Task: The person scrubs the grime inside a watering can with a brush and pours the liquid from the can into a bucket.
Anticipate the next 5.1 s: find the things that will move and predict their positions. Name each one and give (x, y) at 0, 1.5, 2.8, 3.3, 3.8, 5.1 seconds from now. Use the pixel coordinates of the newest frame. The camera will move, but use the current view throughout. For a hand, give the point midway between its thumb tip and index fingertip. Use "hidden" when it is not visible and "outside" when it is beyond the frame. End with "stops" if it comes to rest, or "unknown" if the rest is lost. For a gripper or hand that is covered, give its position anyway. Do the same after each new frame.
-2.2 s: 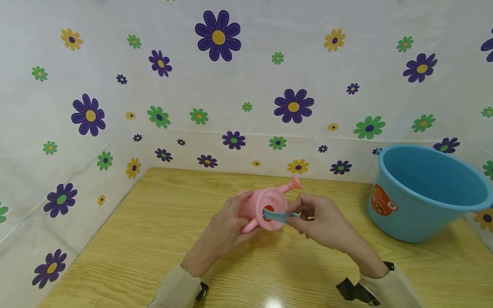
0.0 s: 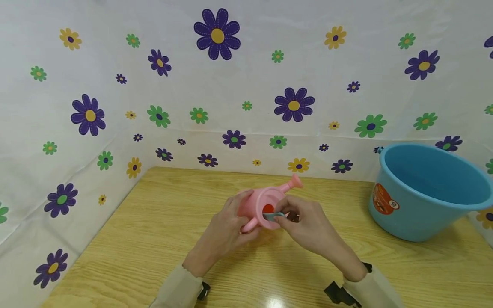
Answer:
right hand: (266, 214) (276, 215) (270, 215) (277, 212) (277, 213) (266, 219)

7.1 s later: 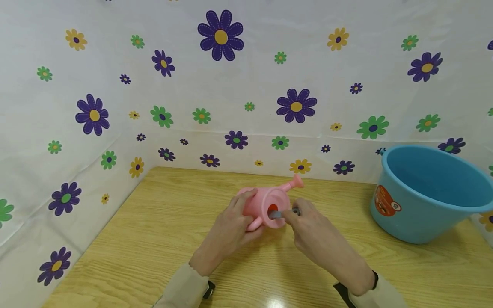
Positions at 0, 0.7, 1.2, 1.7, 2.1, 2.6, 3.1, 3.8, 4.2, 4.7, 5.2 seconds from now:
right hand: (279, 218) (272, 218) (275, 218) (282, 217) (280, 217) (271, 218) (271, 219) (276, 220) (277, 220) (271, 218) (268, 218)

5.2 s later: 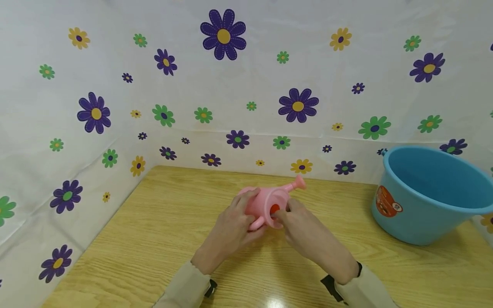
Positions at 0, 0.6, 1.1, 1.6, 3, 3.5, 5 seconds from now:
small blue brush: (274, 216) (276, 216) (279, 218) (281, 217) (275, 213) (278, 213) (286, 214)
right hand: (270, 217) (271, 218) (276, 219) (276, 219) (272, 211) (268, 211) (279, 211)

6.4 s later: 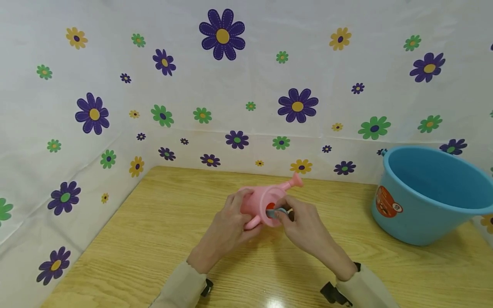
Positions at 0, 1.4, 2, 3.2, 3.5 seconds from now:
right hand: (267, 209) (278, 207) (270, 206) (269, 205) (274, 205)

